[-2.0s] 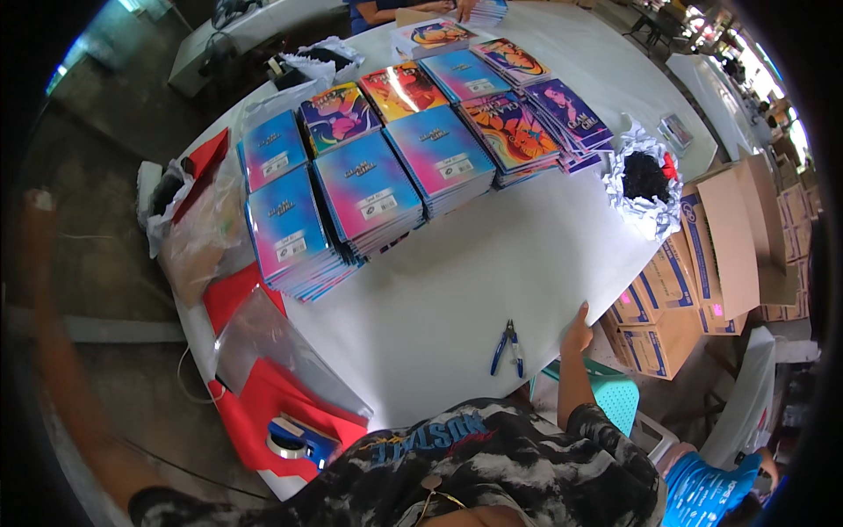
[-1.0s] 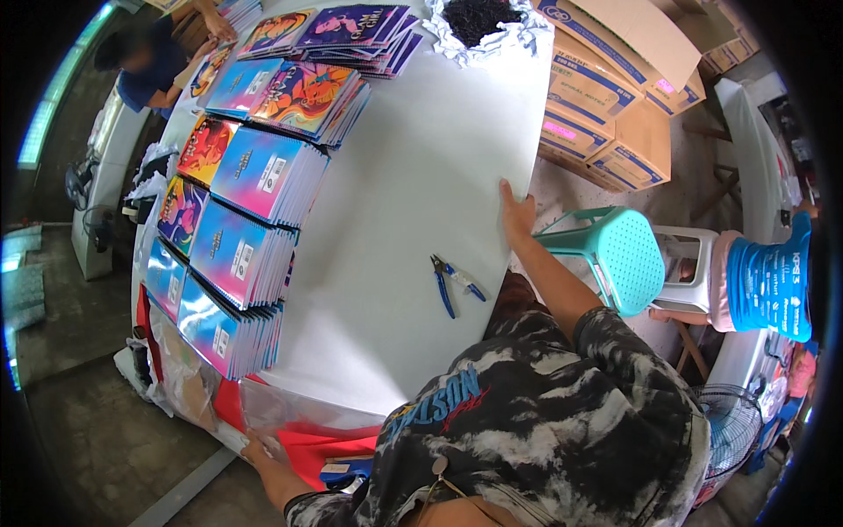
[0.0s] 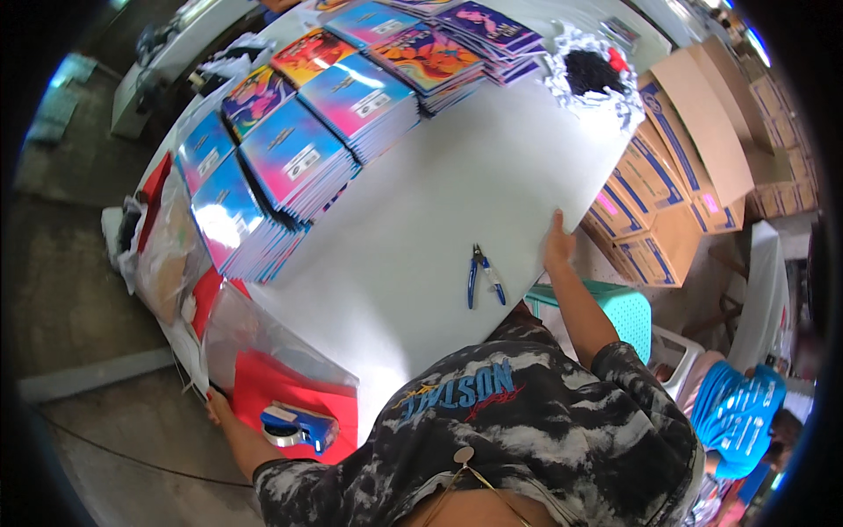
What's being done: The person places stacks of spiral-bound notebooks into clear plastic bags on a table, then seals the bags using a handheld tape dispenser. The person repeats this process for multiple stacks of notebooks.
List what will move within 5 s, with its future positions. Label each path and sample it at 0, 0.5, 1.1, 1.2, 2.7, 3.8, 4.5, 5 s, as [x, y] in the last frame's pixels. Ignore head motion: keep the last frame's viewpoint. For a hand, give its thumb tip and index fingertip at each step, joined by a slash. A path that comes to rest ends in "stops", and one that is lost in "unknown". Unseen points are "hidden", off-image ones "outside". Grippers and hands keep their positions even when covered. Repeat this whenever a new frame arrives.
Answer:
blue tape dispenser: [298, 428] [298, 428] [298, 428] [298, 428] [298, 428] [298, 428] [305, 362] [271, 380]
clear plastic sheets: [263, 336] [263, 336] [263, 336] [263, 336] [263, 336] [276, 330] [294, 298] [386, 190]
red fabric bags: [290, 393] [288, 385] [281, 391] [282, 381] [280, 384] [277, 386] [263, 413] [263, 413]
left hand: [207, 377]/[207, 395] [231, 384]/[230, 384] [222, 389]/[227, 391] [215, 384]/[219, 384] [225, 393]/[223, 395] [239, 386]/[230, 386] [337, 362]/[308, 387] [295, 384]/[285, 404]
right hand: [558, 212]/[563, 231] [562, 210]/[564, 227] [557, 207]/[558, 221] [562, 209]/[564, 224] [559, 211]/[588, 220] [299, 326]/[307, 318] [302, 312]/[313, 305] [425, 140]/[436, 138]

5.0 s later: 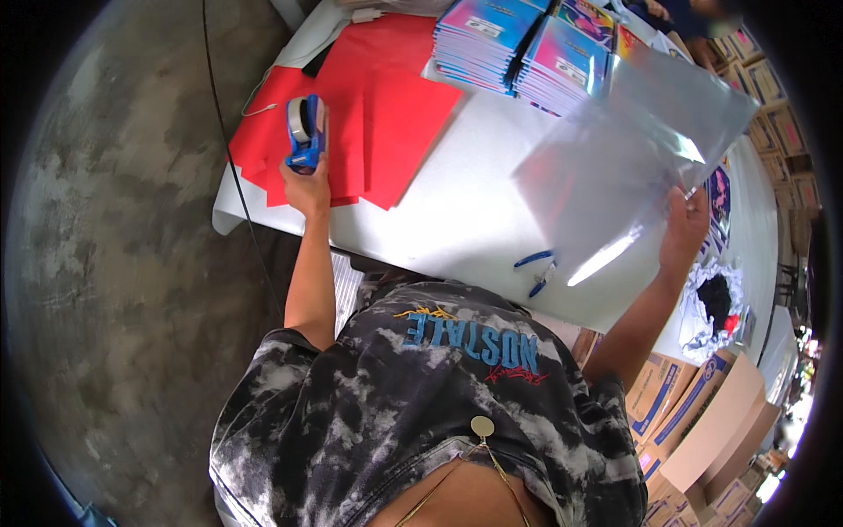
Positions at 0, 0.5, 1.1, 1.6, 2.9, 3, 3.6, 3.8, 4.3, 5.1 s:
blue tape dispenser: [306, 132] [283, 134] [259, 146] [259, 146] [259, 146] [259, 146] [259, 146] [259, 146] [227, 164] [255, 114]
clear plastic sheets: [632, 165] [624, 246] [607, 253] [625, 250] [542, 203] [529, 196] [511, 179] [509, 188] [596, 178] [664, 310]
red fabric bags: [356, 112] [356, 112] [333, 118] [296, 114] stops
black pedestal fan: hidden hidden hidden hidden [278, 499] [278, 499] [301, 515] [286, 506] hidden hidden
left hand: [324, 156]/[291, 158] [310, 150]/[276, 153] [404, 161]/[400, 130] [517, 182]/[512, 142] [344, 202]/[322, 187] [315, 244]/[291, 234] [287, 431]/[278, 439] [289, 399]/[274, 404] [256, 177]/[215, 194] [463, 212]/[451, 163]
right hand: [674, 184]/[678, 192] [656, 292]/[669, 294] [620, 300]/[643, 299] [660, 296]/[688, 279] [599, 213]/[594, 222] [591, 200]/[587, 207] [566, 188]/[572, 188] [570, 198]/[575, 199] [663, 229]/[667, 225] [716, 329]/[715, 311]

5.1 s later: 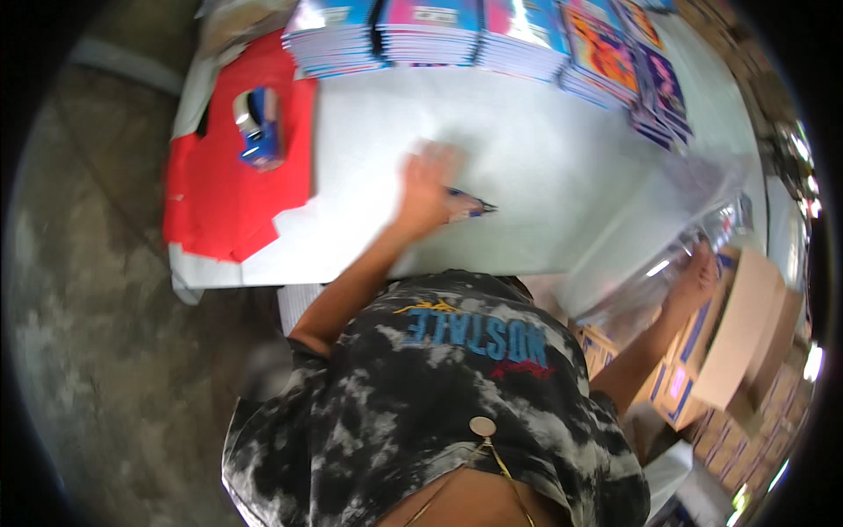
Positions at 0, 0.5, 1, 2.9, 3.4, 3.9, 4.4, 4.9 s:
blue-handled cutting pliers: [468, 206] [237, 210] [240, 227] stops
clear plastic sheets: [652, 244] [611, 168] [482, 173] [482, 185] [552, 194] stops
white bundle with black contents: [701, 209] [701, 209] [701, 209] [701, 209] [701, 209] [701, 209] [703, 213] [697, 165]
purple Glam Girl notebook: [665, 86] [665, 86] [665, 86] [665, 86] [682, 103] [585, 143] [521, 182] [521, 182]
orange blonde Glam Girl notebook: [602, 55] [602, 55] [602, 55] [602, 55] [614, 63] [635, 55] [654, 78] [631, 76]
left hand: [457, 190]/[439, 148] [244, 202]/[221, 206] [473, 183]/[460, 156] [454, 162]/[446, 126] [598, 81]/[605, 62] outside [631, 111]/[633, 80] [606, 101]/[610, 69]
right hand: [703, 251]/[698, 236] [670, 202]/[657, 187] [538, 170]/[531, 167] [603, 116]/[613, 102] [661, 88]/[667, 84] [609, 186]/[603, 158] [706, 249]/[688, 269] [701, 192]/[693, 219]

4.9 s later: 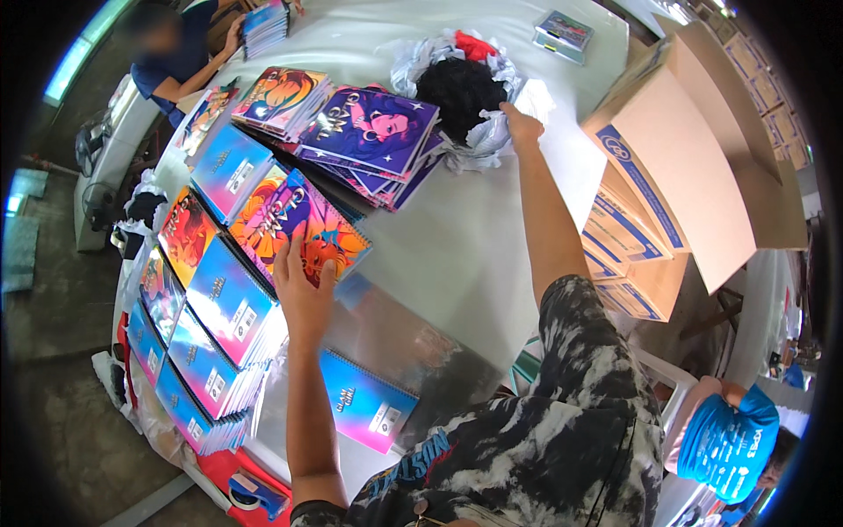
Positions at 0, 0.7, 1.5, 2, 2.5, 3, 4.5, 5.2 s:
white bundle with black contents: [461, 99] [435, 90] stops
orange blonde Glam Girl notebook: [306, 231] [262, 248] [286, 437] [362, 403] [362, 403] hidden hidden hidden
blue-pink spiral notebook: [230, 299] [230, 299] [230, 299] [230, 299] [227, 287] [399, 382] hidden hidden
blue-pink spiral notebook: [204, 358] [204, 358] [204, 358] [204, 358] [217, 409] [347, 408] [330, 402] [330, 402]
blue-pink spiral notebook: [145, 343] [145, 343] [145, 343] hidden hidden hidden [148, 354] [153, 303]
blue-pink spiral notebook: [230, 169] [230, 169] [230, 169] [230, 169] hidden hidden [234, 174] [240, 137]
green and purple Glam Girl notebook: [162, 292] [162, 292] [162, 292] [162, 292] [162, 292] [162, 292] [162, 292] [169, 275]
red-orange Glam Girl notebook: [187, 233] [187, 233] [187, 233] [187, 233] [187, 233] [187, 233] [187, 233] [223, 194]
left hand: [327, 268]/[298, 240] [264, 292]/[249, 282] [292, 465]/[275, 448] [310, 396]/[296, 377] [224, 429]/[219, 420] [357, 443]/[357, 440] [172, 315]/[157, 320] [198, 256]/[183, 269]
right hand: [494, 108]/[520, 125] [623, 135]/[614, 135] [460, 235]/[453, 213] [268, 255]/[271, 231] [239, 270]/[237, 251] [373, 346]/[357, 348] [228, 210]/[233, 188] [247, 160]/[257, 143]

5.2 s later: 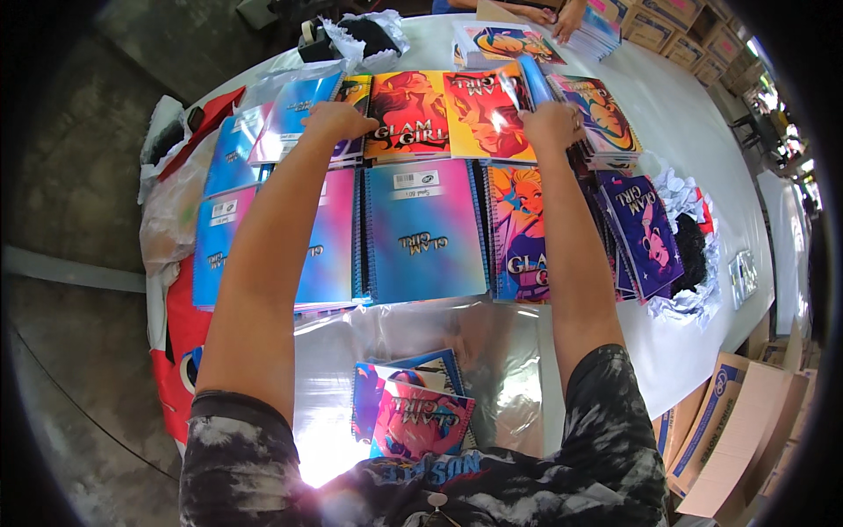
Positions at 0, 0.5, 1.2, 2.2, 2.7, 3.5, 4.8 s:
blue-pink spiral notebook: [295, 116] [311, 387] [401, 437] hidden hidden hidden hidden
blue-pink spiral notebook: [536, 86] [706, 364] [546, 387] [455, 380] [455, 380] [455, 380] hidden
green and purple Glam Girl notebook: [350, 112] [389, 336] [416, 350] hidden hidden hidden hidden
red-orange Glam Girl notebook: [487, 115] [666, 415] [537, 497] [416, 409] [411, 399] [403, 409] hidden
multicolored Glam Girl notebook: [599, 113] hidden hidden [592, 110] [591, 112] [583, 125] hidden
left hand: [377, 124]/[342, 114] [306, 403]/[310, 388] [371, 442]/[358, 445] [425, 437]/[399, 405] [420, 434]/[394, 401] [403, 427]/[389, 413] [366, 488]/[329, 425]
right hand: [524, 112]/[545, 111] [696, 326]/[677, 308] [575, 435]/[563, 421] [607, 132]/[617, 125] [611, 130]/[638, 137] [603, 139]/[596, 151] [430, 508]/[448, 448]

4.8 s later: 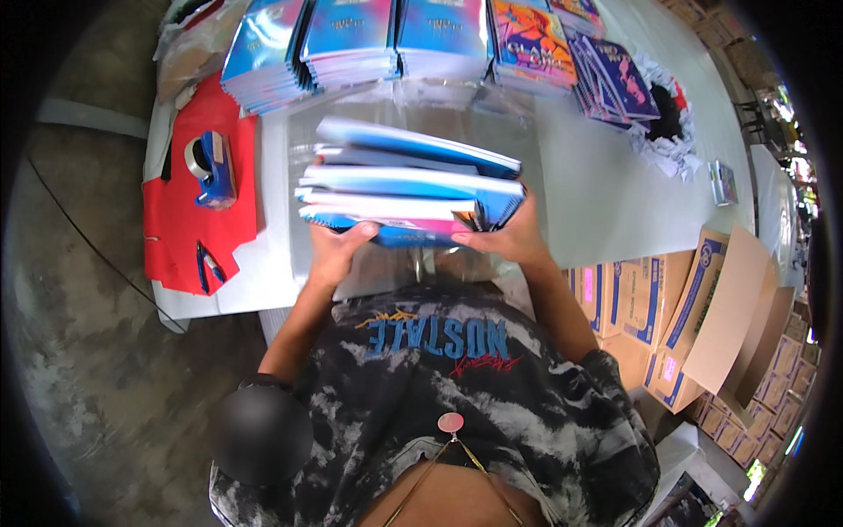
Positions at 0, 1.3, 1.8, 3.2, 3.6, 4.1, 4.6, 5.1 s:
clear plastic sheets: [415, 257] [415, 257] [415, 257] [419, 201] [421, 199] [418, 197] stops
gathered stack of spiral notebooks: [411, 184] [426, 167] [407, 168] stops
left hand: [377, 223]/[339, 172] [407, 220]/[390, 193] [353, 170]/[333, 185] [301, 182]/[293, 178] [315, 166]/[292, 154] [318, 160]/[309, 162] [307, 168]/[305, 172] [301, 170]/[293, 166]
right hand: [454, 233]/[471, 157] [435, 204]/[451, 180] [472, 168]/[485, 184] [532, 156]/[528, 153] [509, 155]/[503, 142] [508, 148]/[498, 138] [518, 141]/[503, 143] [518, 141]/[503, 142]

